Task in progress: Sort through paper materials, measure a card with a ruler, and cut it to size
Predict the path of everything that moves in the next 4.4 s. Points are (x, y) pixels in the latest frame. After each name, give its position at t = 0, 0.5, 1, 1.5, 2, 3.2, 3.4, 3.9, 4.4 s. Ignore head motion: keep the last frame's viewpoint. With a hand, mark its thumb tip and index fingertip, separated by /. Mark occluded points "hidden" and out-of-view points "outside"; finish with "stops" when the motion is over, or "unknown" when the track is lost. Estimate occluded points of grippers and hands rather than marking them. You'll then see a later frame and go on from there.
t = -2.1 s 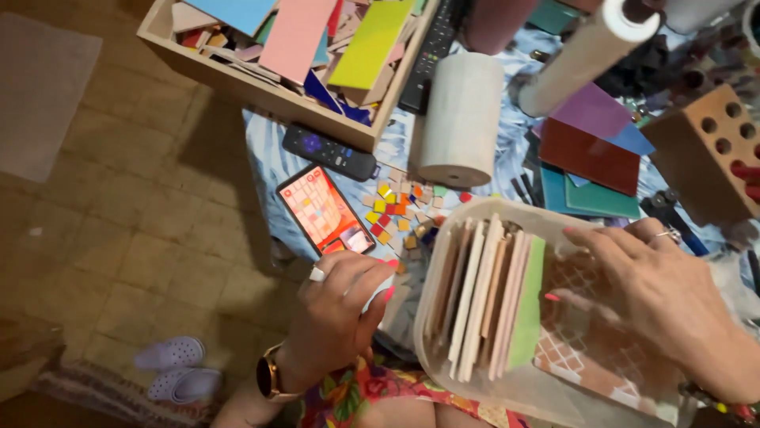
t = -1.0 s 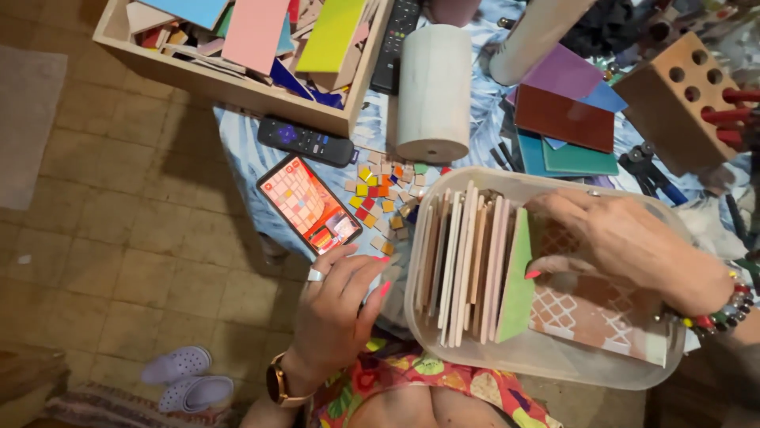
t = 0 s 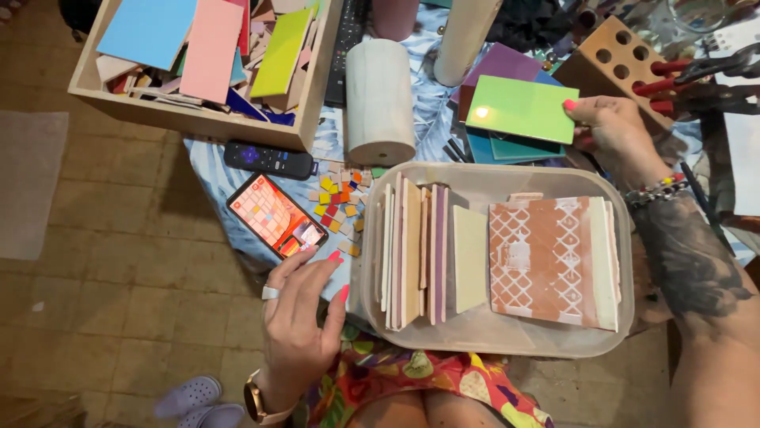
left hand: (338, 289)/(335, 263) (507, 403)/(507, 377) (595, 401)/(552, 282) (535, 352)/(490, 255) (547, 365)/(498, 271) (552, 362)/(529, 290) (556, 364)/(535, 290) (551, 363)/(533, 289) (569, 384)/(577, 323)
right hand: (566, 106)/(567, 110) (641, 246)/(649, 218) (560, 346)/(603, 299) (521, 376)/(548, 329) (522, 402)/(515, 315) (551, 372)/(620, 300) (555, 374)/(620, 302) (541, 378)/(581, 305) (572, 347)/(586, 272)

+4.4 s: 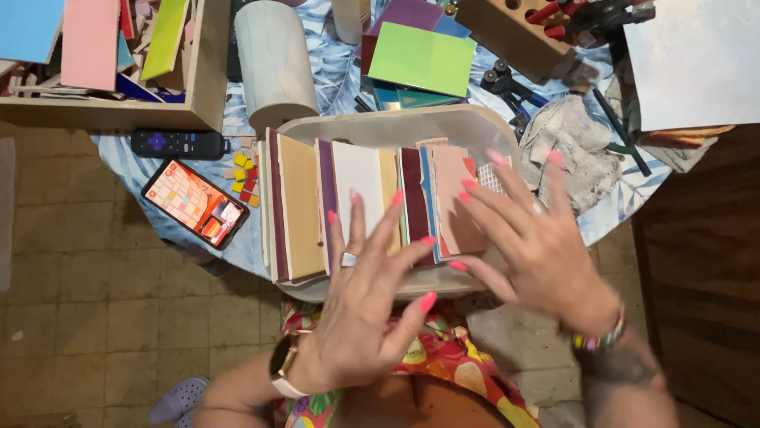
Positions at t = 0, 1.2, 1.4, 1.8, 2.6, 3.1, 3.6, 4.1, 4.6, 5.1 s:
coral red tile: hidden hidden (463, 200) (422, 189) (419, 194) outside (438, 53) stops
clear plastic tub of tiles: (395, 202) (395, 202) (395, 202) (395, 202) (395, 202) (395, 202) (395, 202) (392, 213) (409, 209) (137, 107)
left hand: (429, 299)/(429, 239) (467, 209)/(457, 203) (450, 199)/(455, 218) (406, 198)/(425, 180) (394, 208)/(423, 160) (376, 30)/outside (228, 116)/(228, 56) (260, 212)/(256, 240) (254, 209)/(258, 232) outside
right hand: (450, 269)/(455, 195) (482, 222)/(458, 151) (501, 200)/(481, 139) (508, 181)/(491, 128) (437, 233)/(439, 138) (490, 86)/(459, 31) (469, 51)/(463, 36) (511, 111)/(546, 148) (521, 180)/(503, 177) (288, 27)/(316, 80)

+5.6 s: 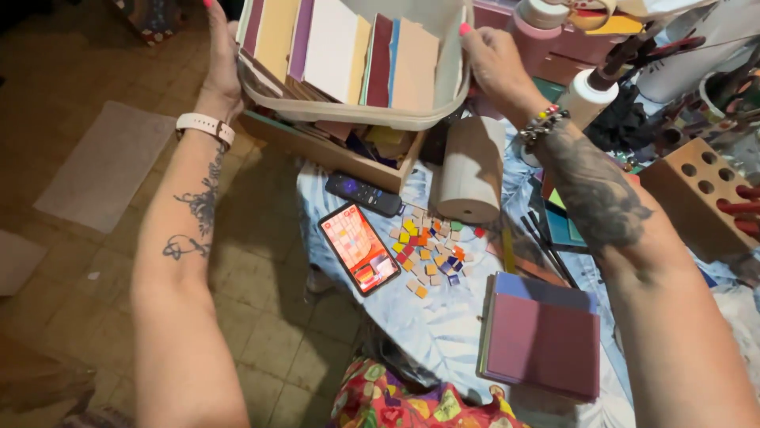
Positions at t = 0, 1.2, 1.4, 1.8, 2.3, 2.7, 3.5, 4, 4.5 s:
clear plastic tub of tiles: (354, 50) (383, 69) stops
stack of mauve and blue tiles: (541, 338) (546, 328) (550, 325) (550, 323) (549, 329) (525, 340) (381, 17) (401, 50) (408, 56)
left hand: (208, 13)/(252, 16) (512, 350)/(493, 293) (525, 357)/(502, 292) (522, 354)/(500, 290) (513, 354)/(489, 289) (518, 347)/(515, 302) (380, 2)/(371, 1) (401, 36)/(399, 40) unknown
right hand: (462, 26)/(466, 57) (598, 357)/(611, 335) (593, 352)/(615, 327) (612, 339)/(601, 321) (590, 339)/(593, 311) (576, 347)/(572, 301) (599, 347)/(575, 334) (575, 337)/(556, 328) (551, 332)/(539, 323)

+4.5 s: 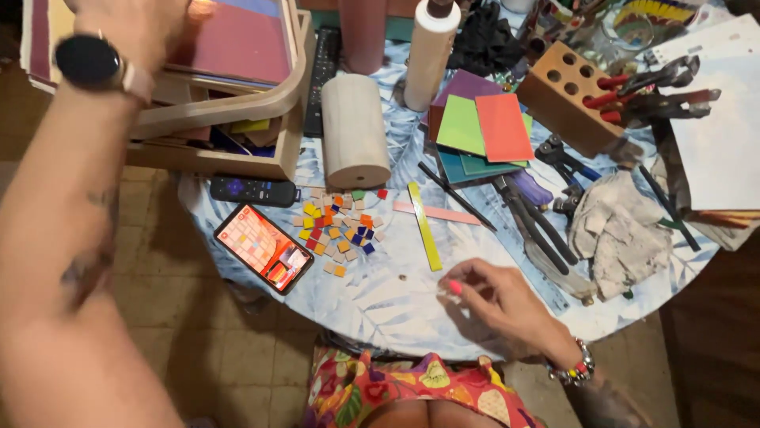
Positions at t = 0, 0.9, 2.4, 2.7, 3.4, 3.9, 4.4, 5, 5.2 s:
coral red tile: (503, 127) (503, 127) (502, 128) (512, 147) (451, 306) stops
yellow and pink tile strips: (424, 221) (401, 209) (406, 212) stops
black pen: (456, 196) (456, 196) (456, 196) (456, 196) (457, 210) (503, 321) (477, 293) (589, 314) (513, 256)
right hand: (455, 285)/(446, 279) (427, 224)/(428, 209) (478, 161)/(539, 153) (500, 186)/(555, 151) (473, 234)/(492, 237) (520, 251)/(507, 240) (477, 269)/(500, 286) (548, 278)/(558, 280) (496, 253)/(503, 230)

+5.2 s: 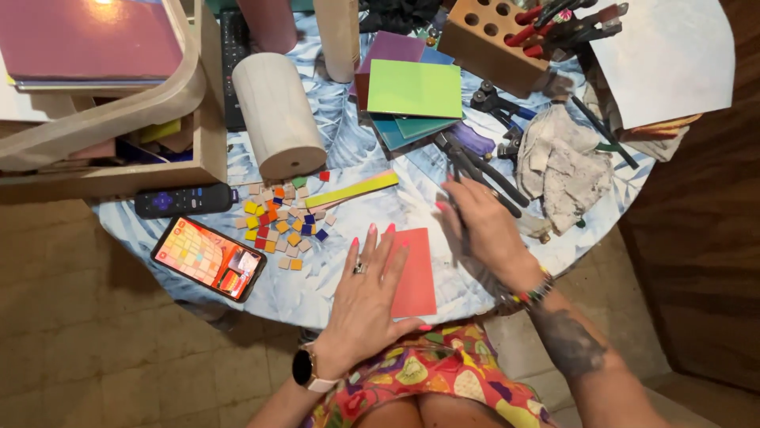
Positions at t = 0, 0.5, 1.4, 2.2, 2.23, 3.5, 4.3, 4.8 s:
black pen: (461, 214) (446, 227) (531, 306) (518, 263) (517, 262) (527, 262) stops
clear plastic ruler: hidden hidden (468, 244) (465, 268) stops
left hand: (430, 324)/(407, 244) (424, 320)/(400, 239) (406, 353)/(414, 319) (437, 342)/(419, 291) (438, 341)/(418, 290) (431, 335)/(426, 294) (433, 335)/(431, 303) (434, 339)/(427, 301)
right hand: (447, 215)/(449, 190) (445, 225)/(442, 221) (512, 316)/(511, 293) (499, 276)/(502, 262) (498, 276)/(502, 261) (502, 277)/(509, 257) stops

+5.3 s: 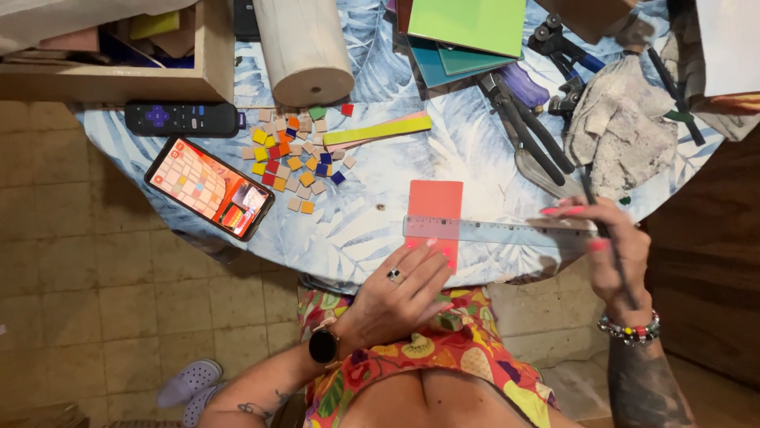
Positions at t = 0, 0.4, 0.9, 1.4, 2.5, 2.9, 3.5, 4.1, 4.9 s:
black pen: (607, 238) (504, 229) (492, 211) (496, 209) (493, 208) (493, 209) (491, 212) (503, 212) (607, 239)
left hand: (453, 300)/(448, 265) (455, 297)/(438, 241) (450, 294)/(434, 240) (449, 290)/(435, 241) (447, 287)/(435, 240) (448, 286)/(435, 240) (450, 289)/(436, 240) (450, 290)/(437, 243) (467, 281)/(437, 224)
right hand: (579, 238)/(567, 207) (459, 221)/(457, 203) (448, 208)/(446, 202) (450, 207)/(448, 200) (446, 209)/(451, 212) (447, 210)/(452, 213) (445, 213)/(450, 216) (455, 209)/(452, 208) (584, 259)/(586, 246)

